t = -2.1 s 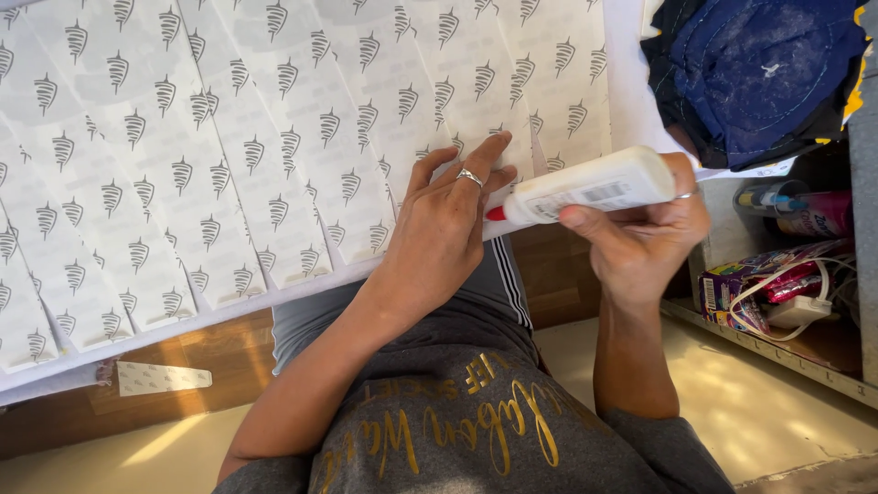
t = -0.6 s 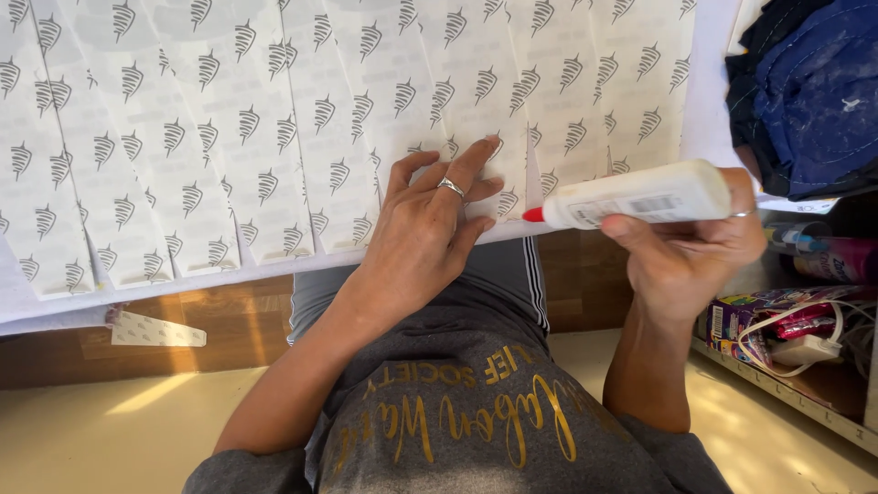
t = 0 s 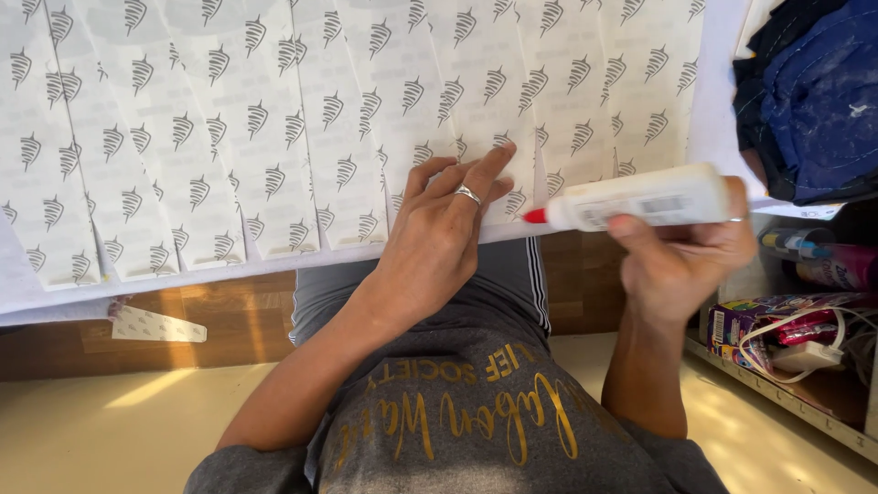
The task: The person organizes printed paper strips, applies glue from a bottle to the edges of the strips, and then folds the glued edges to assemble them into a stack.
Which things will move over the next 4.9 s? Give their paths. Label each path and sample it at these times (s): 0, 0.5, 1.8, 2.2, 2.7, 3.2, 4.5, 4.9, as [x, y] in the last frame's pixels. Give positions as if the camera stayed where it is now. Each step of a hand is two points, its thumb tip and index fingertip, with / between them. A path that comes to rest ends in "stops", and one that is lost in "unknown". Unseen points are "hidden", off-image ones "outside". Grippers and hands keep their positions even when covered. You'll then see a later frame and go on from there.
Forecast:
white glue bottle with red tip: [631, 202] [595, 191] [527, 203] [514, 200] [396, 218] [445, 211] [332, 219] [360, 214]
left hand: [473, 199]/[502, 150] [411, 210]/[407, 151] [386, 206]/[398, 156] [329, 220]/[322, 174] [346, 262]/[301, 177] [337, 234]/[301, 171] [277, 269]/[198, 190] [269, 246]/[201, 186]
right hand: [616, 220]/[677, 190] [579, 213]/[646, 177] [506, 224]/[565, 185] [501, 219]/[559, 178] [381, 239]/[433, 193] [426, 230]/[482, 187] [316, 241]/[361, 196] [344, 236]/[390, 191]

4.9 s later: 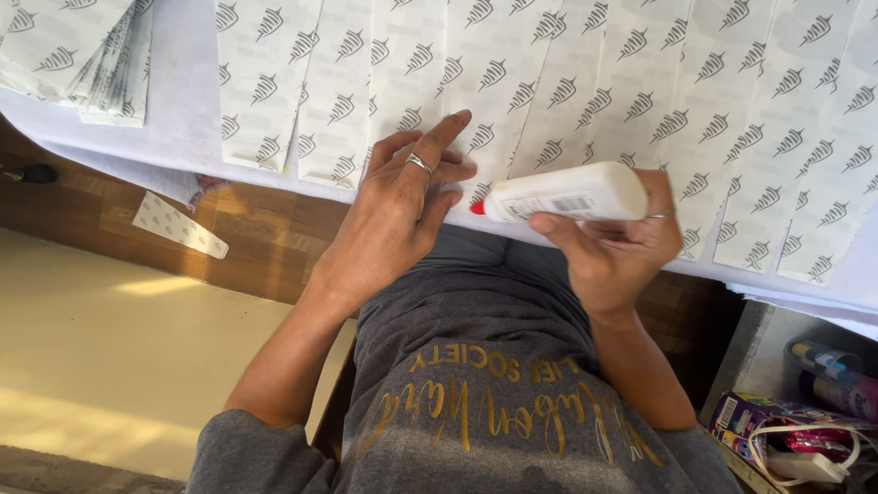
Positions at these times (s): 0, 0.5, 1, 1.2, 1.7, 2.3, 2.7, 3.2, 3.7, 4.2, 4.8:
white glue bottle with red tip: [565, 195] [617, 206] [485, 173] [434, 164] [493, 168] [524, 171] [385, 147] [388, 147] [326, 139] [373, 126] [183, 109]
left hand: [460, 193]/[459, 116] [427, 177]/[449, 129] [383, 207]/[378, 108] [376, 207]/[366, 100] [386, 184]/[363, 104] [329, 170]/[332, 96] [306, 187]/[271, 87] [297, 188]/[278, 117] [269, 172]/[261, 78] [215, 138]/[150, 60] [211, 184]/[126, 60]
right hand: [538, 209]/[607, 184] [591, 216]/[660, 205] [464, 190]/[525, 163] [419, 182]/[473, 148] [472, 187]/[536, 156] [496, 185]/[564, 157] [375, 171]/[428, 134] [380, 167]/[421, 127] [326, 163]/[371, 123] [367, 145]/[421, 116] [201, 141]/[241, 96]

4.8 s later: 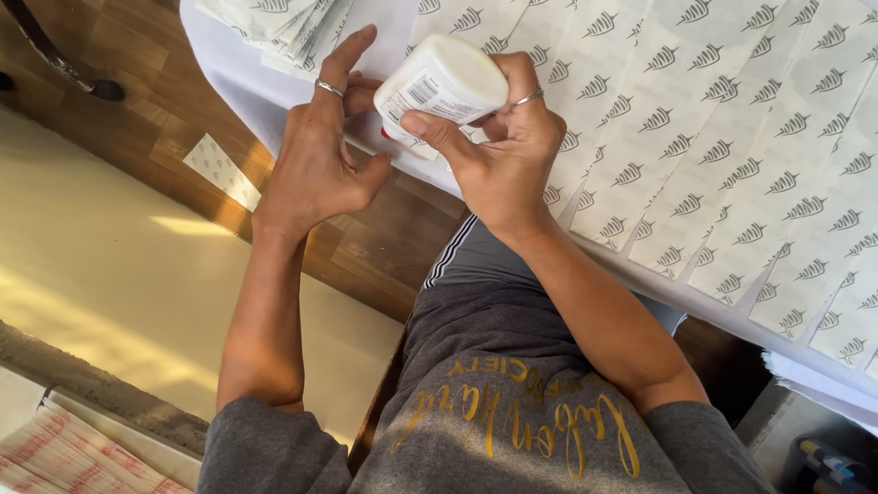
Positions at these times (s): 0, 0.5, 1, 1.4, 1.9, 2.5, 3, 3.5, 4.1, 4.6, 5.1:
white glue bottle with red tip: [439, 89] [498, 114] [509, 123] [852, 231] outside outside stops
left hand: [379, 156]/[364, 27] [398, 135]/[360, 27] [366, 124]/[364, 27] [423, 103]/[449, 52] outside outside outside outside outside outside [858, 361]/outside
right hand: [413, 118]/[465, 87] [465, 134]/[528, 107] [481, 143]/[537, 109] [875, 248]/outside outside outside outside outside outside outside outside

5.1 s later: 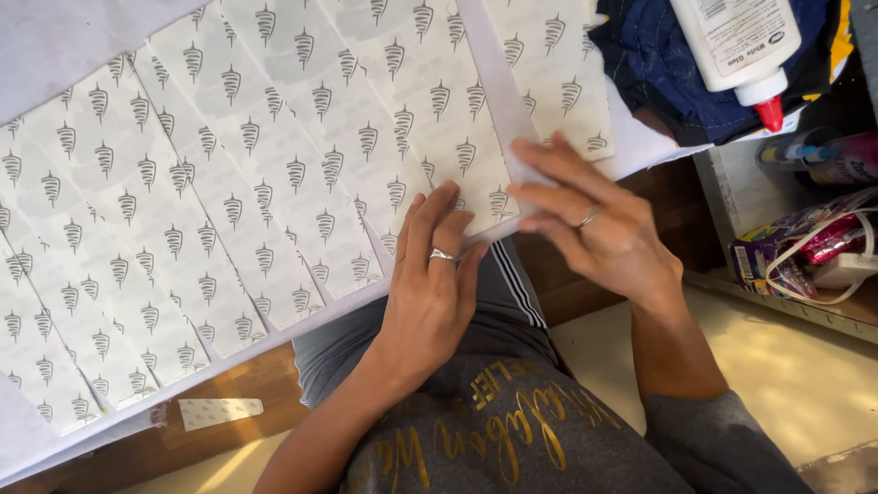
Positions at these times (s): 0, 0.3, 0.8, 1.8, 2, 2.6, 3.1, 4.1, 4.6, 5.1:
printed white paper strip: [442, 107] [450, 106] [453, 108] [455, 113] [453, 109] [487, 89] [487, 99] stops
printed white paper strip: [364, 130] [364, 130] [364, 130] [364, 130] [364, 130] [369, 144] [388, 139] [386, 139] [387, 142] [379, 144]
left hand: [477, 243]/[469, 220] [482, 240]/[477, 226] [475, 229]/[474, 235] [463, 227]/[467, 211] [459, 232]/[474, 205] [411, 280]/[397, 256] [420, 271]/[410, 262] [401, 260]/[395, 251] [403, 254]/[398, 238] [376, 292]/[360, 277]
right hand: [528, 212]/[517, 183] [522, 218]/[521, 207] [520, 207]/[524, 205] [524, 186]/[523, 191] [493, 204]/[513, 185] [497, 198]/[482, 170] [456, 254]/[452, 240] [438, 226]/[448, 223] [451, 222]/[455, 224] [427, 258]/[411, 237]

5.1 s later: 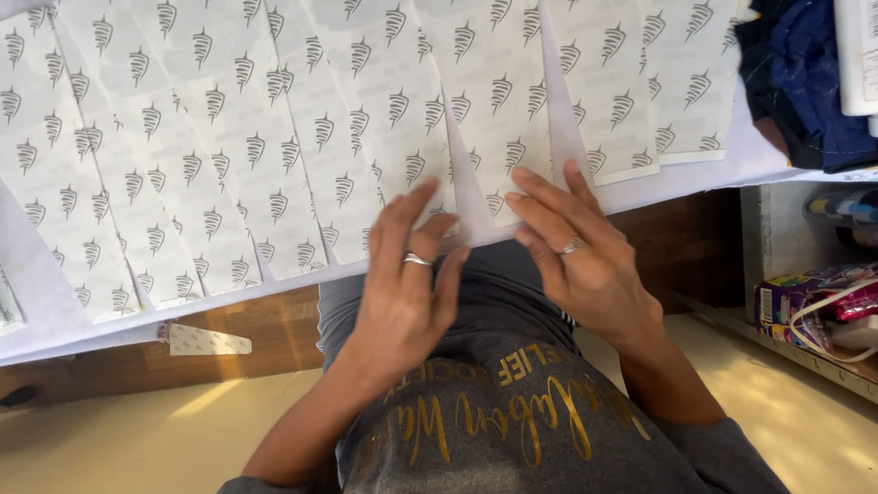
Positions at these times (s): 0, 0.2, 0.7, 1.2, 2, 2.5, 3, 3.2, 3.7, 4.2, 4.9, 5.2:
printed white paper strip: [499, 96] [520, 85] [512, 93] stops
printed white paper strip: [398, 110] [395, 114] [401, 118] [424, 118] [425, 122] [422, 120] [421, 124] [422, 119] [427, 117] [436, 117] [430, 117] [432, 129]
printed white paper strip: [327, 123] [327, 123] [327, 123] [327, 123] [327, 123] [327, 123] [327, 123] [327, 123] [347, 130] [357, 130] stops
left hand: [462, 246]/[454, 227] [421, 259]/[409, 232] [424, 257]/[412, 236] [422, 259]/[416, 248] [421, 240]/[411, 247] [412, 241]/[406, 229] [410, 244]/[410, 230] [412, 246]/[419, 238] [436, 255]/[394, 216] [431, 261]/[394, 221] [393, 270]/[363, 233] [392, 268]/[367, 236]
right hand: [526, 222]/[516, 197] [530, 208]/[525, 181] [467, 267]/[469, 240] [460, 249]/[459, 232] [459, 227]/[465, 234] [462, 224]/[457, 218] [444, 227]/[451, 216] [465, 217]/[450, 213] [464, 219]/[455, 190] [461, 210]/[459, 180] [437, 229]/[434, 188] [446, 244]/[440, 205]

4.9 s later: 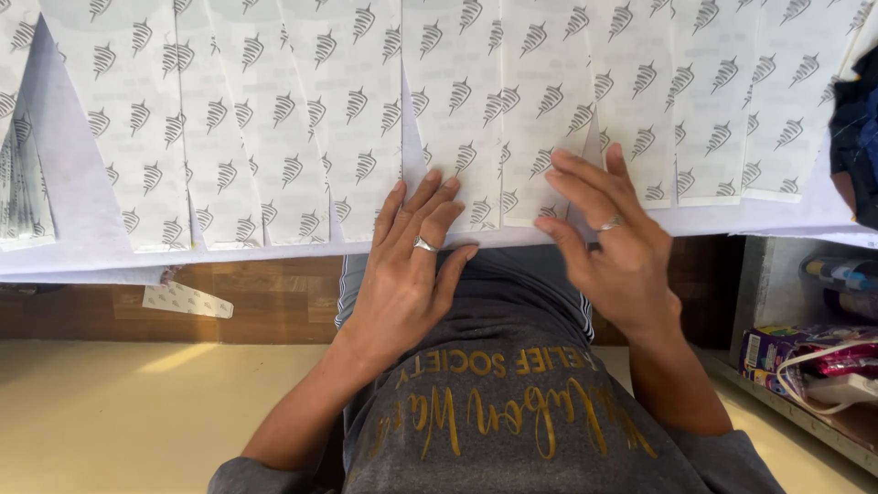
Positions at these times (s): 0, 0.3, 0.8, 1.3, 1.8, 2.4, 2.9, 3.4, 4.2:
printed white paper strip: [547, 102] [545, 114] [555, 106] [564, 96] stops
printed white paper strip: [456, 102] [454, 100] [461, 103] [462, 101] [471, 105] stops
left hand: [476, 246]/[463, 204] [475, 244]/[465, 207] [473, 243]/[465, 214] [474, 248]/[466, 217] [460, 245]/[454, 226] [454, 230]/[453, 233] [448, 225]/[436, 215] [463, 223]/[441, 199] [408, 216]/[408, 189]
right hand: [534, 214]/[547, 172] [535, 230]/[545, 190] [565, 197]/[585, 151] [569, 228]/[581, 170] [499, 236]/[501, 224] [501, 221]/[504, 229] [494, 213]/[503, 213] [508, 215]/[507, 214] [476, 232]/[465, 202]

